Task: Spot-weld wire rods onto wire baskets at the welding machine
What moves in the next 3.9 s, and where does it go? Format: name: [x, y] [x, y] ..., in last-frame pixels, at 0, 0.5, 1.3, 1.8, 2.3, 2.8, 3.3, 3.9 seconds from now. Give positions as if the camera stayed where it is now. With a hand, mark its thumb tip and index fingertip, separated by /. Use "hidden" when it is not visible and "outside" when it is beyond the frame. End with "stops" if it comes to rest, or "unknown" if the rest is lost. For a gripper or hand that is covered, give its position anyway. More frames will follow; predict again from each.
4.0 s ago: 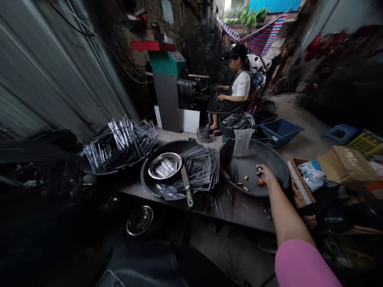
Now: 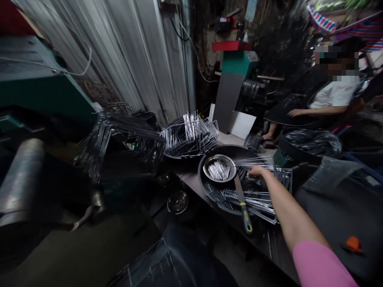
handful of peanuts: [251, 175] [254, 181] [259, 194] stops
single peanut in shell: hidden hidden [170, 267] [153, 280] [157, 276] [160, 286] [150, 279] [152, 274]

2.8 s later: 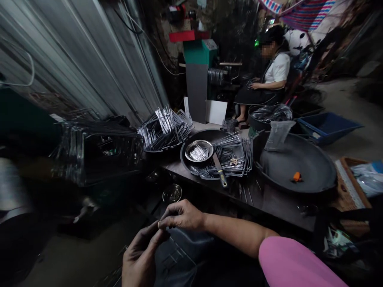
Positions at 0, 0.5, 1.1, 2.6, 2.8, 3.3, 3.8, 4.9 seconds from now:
single peanut in shell: [160, 224] [151, 223] [152, 220] [156, 222] [156, 221] [158, 220] [158, 220] [182, 219]
left hand: [162, 230]/[160, 223] [153, 226]/[155, 220] [153, 223]/[153, 218] [156, 225]/[159, 219] [156, 224]/[158, 218] [157, 225]/[160, 219] [156, 224]/[159, 218] [165, 234]/[168, 226]
right hand: [158, 225]/[161, 224] [156, 218]/[158, 221] [157, 218]/[159, 218] [157, 220]/[158, 218] [158, 219]/[157, 216] stops

